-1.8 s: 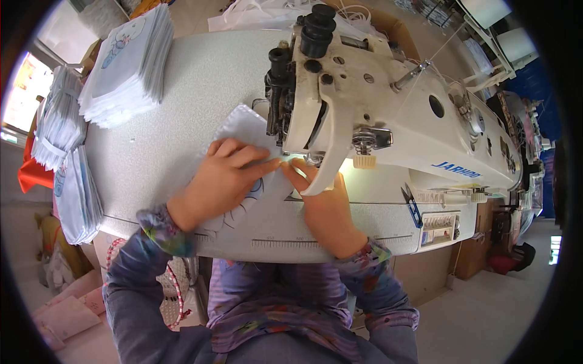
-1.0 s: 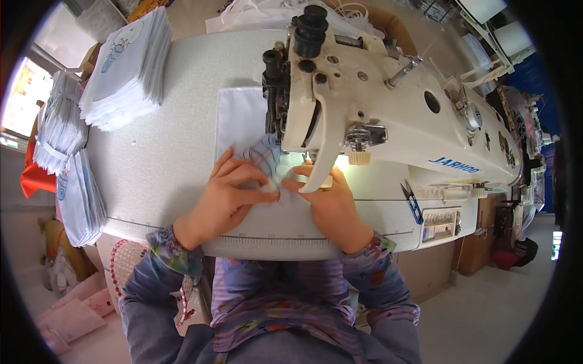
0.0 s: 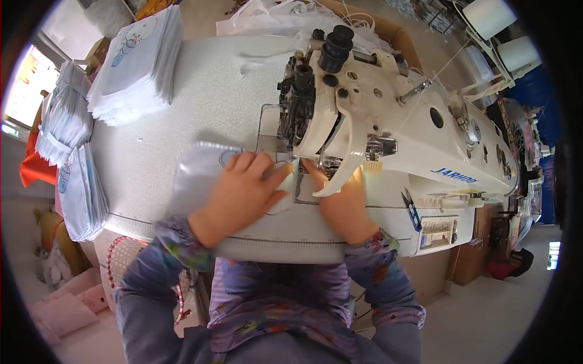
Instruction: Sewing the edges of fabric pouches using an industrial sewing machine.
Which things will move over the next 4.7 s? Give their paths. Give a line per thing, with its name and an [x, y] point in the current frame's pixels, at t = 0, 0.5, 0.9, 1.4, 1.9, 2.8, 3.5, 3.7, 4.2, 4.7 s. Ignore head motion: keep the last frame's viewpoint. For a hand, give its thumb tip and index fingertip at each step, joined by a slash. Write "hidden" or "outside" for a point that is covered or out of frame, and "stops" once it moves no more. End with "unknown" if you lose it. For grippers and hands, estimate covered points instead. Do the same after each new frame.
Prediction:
white fabric pouch with cartoon puppy print: [232, 180] [232, 189] [233, 163] [232, 127] [224, 133] [95, 175] [149, 226] [174, 232] [188, 228] hidden
small stack of white printed pouches: [81, 194] [81, 194] [81, 194] [81, 194] [81, 194] [98, 182] [145, 193] [168, 202] [186, 195] [196, 194]
left hand: [274, 195]/[284, 172] [281, 192]/[285, 166] [257, 196]/[275, 192] [259, 155]/[274, 156] [201, 116]/[195, 111] [90, 209]/[82, 217] [124, 236]/[87, 196] [152, 239]/[99, 195] [166, 241]/[123, 182] [166, 227]/[141, 197]
right hand: [323, 181]/[304, 162] [322, 188]/[301, 171] [313, 199]/[290, 188] [309, 191]/[292, 174] [326, 184]/[305, 165] [303, 191]/[288, 173] [179, 198]/[187, 99] [209, 220]/[208, 134] [222, 227]/[230, 137] [249, 233]/[271, 192]

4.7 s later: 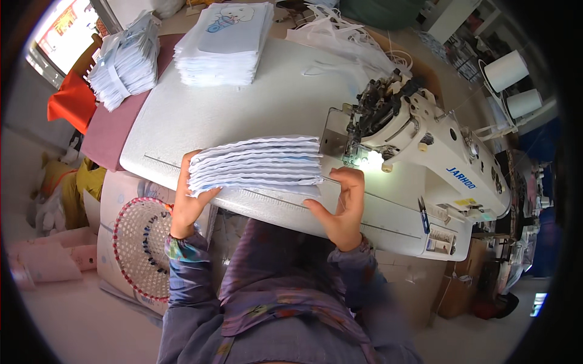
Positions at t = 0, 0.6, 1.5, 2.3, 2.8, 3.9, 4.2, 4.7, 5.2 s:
small stack of white printed pouches: [257, 166] [257, 166] [254, 168] [177, 243] hidden [176, 235] stops
white fabric pouch with cartoon puppy print: [228, 28] [228, 28] [228, 28] [228, 28] [228, 28] [287, 189] [285, 200] stops
left hand: [220, 188]/[205, 154] [219, 189]/[205, 154] [221, 189]/[205, 158] [192, 262]/[179, 255] [129, 192]/[114, 190] [291, 231]/[299, 215] [299, 158]/[298, 144] [321, 157]/[315, 153] [323, 154]/[323, 145]
right hand: [305, 204]/[336, 170] [303, 193]/[316, 174] [293, 193]/[310, 147] [334, 211]/[349, 169] [324, 211]/[342, 175] [317, 212]/[326, 185] [312, 220]/[324, 193] stops

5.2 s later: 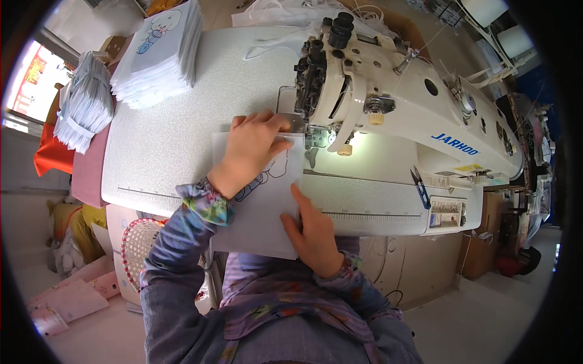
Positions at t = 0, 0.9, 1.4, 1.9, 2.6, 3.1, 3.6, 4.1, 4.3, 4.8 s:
white fabric pouch with cartoon puppy print: [258, 195] [267, 187] [266, 184] [268, 183] [267, 182] [269, 181] [268, 144] [268, 109] [269, 97] [270, 90]
left hand: [284, 140]/[282, 131] [304, 167]/[305, 139] [298, 168]/[302, 149] [287, 228]/[299, 212] [277, 244]/[295, 222] [275, 247]/[296, 233] [275, 210]/[294, 196] [277, 163]/[294, 149] [277, 151]/[294, 139] [289, 105]/[294, 100]
right hand: [283, 217]/[295, 184] [294, 209]/[306, 178] [304, 227]/[309, 190] [301, 239]/[311, 202] [301, 241]/[305, 210] [312, 174]/[316, 144] [309, 176]/[313, 146] [314, 173]/[313, 149] stops

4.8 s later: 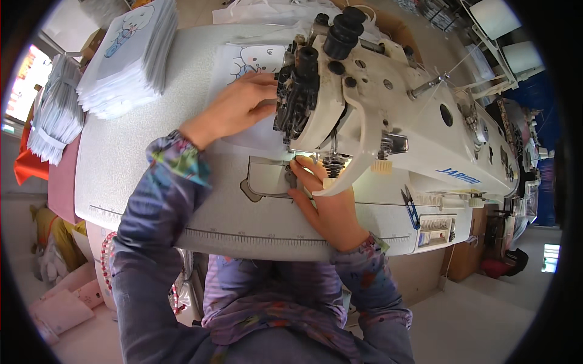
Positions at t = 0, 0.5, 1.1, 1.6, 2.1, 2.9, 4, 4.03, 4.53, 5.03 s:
white fabric pouch with cartoon puppy print: [251, 96] [234, 182] [234, 198] [233, 193] [233, 171] [253, 185] [256, 99] [256, 100] [244, 103] [233, 186]
left hand: [271, 115]/[276, 109] [251, 176]/[252, 141] [261, 191]/[268, 160] [241, 191]/[263, 181] [234, 166]/[263, 166] [266, 220]/[280, 191] [256, 152]/[277, 152] [257, 152]/[278, 152] [254, 151]/[274, 145] [281, 188]/[289, 162]
right hand: [297, 193]/[296, 164] [291, 193]/[291, 168] [288, 200]/[290, 173] [284, 212]/[277, 181] [272, 216]/[277, 172] [290, 202]/[291, 169] [295, 196]/[296, 163] [295, 196]/[297, 162] [302, 185]/[301, 154] [310, 175]/[305, 152]

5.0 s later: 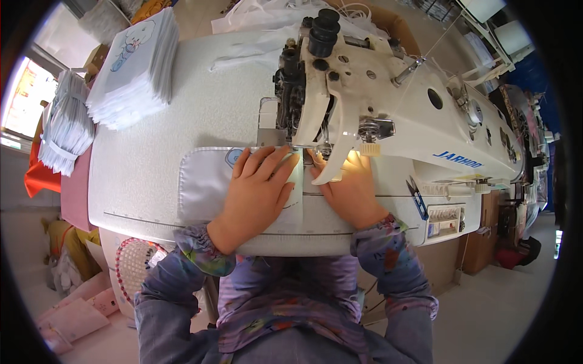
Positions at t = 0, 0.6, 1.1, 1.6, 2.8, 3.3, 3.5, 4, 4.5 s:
white fabric pouch with cartoon puppy print: [240, 187] [237, 161] [235, 123] [231, 114] [137, 218] [142, 219] [143, 221] [147, 217] [120, 206]
blue-handled thread snips: [417, 198] [417, 198] [417, 198] [417, 198] [406, 212] [400, 189] [309, 175] [232, 202] [173, 210]
left hand: [287, 186]/[294, 160] [262, 202]/[282, 197] [265, 154]/[282, 151] [182, 112]/[179, 89] [104, 248]/[103, 240] [107, 250]/[106, 242] [108, 252]/[107, 245] [113, 249]/[111, 242] [104, 243]/[102, 233]
right hand: [315, 172]/[308, 150] [319, 190]/[297, 179] [322, 185]/[303, 166] [321, 177]/[307, 163] [416, 186]/[419, 179] [405, 179]/[405, 182] [309, 173]/[319, 162] [240, 201]/[243, 181] [189, 209]/[190, 198]

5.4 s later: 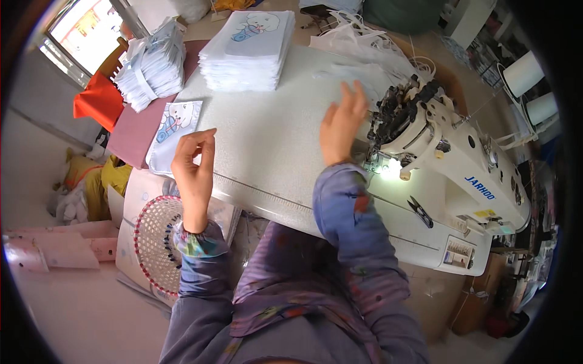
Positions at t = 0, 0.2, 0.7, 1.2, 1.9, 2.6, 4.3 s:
white fabric pouch with cartoon puppy print: [251, 35] [251, 35] [242, 41] [309, 206] [313, 208] [323, 205] [329, 185]
left hand: [213, 138]/[216, 131] [228, 99]/[231, 80] [240, 69]/[244, 62] [299, 255]/[319, 235] [338, 166]/[330, 161] [347, 193]/[355, 176] [317, 244]/[337, 235]
right hand: [309, 118]/[316, 100] [273, 175]/[269, 159] [411, 219]/[415, 206] [333, 232]/[340, 203] [327, 236]/[340, 209] [330, 235]/[345, 212] [356, 195]/[366, 171]

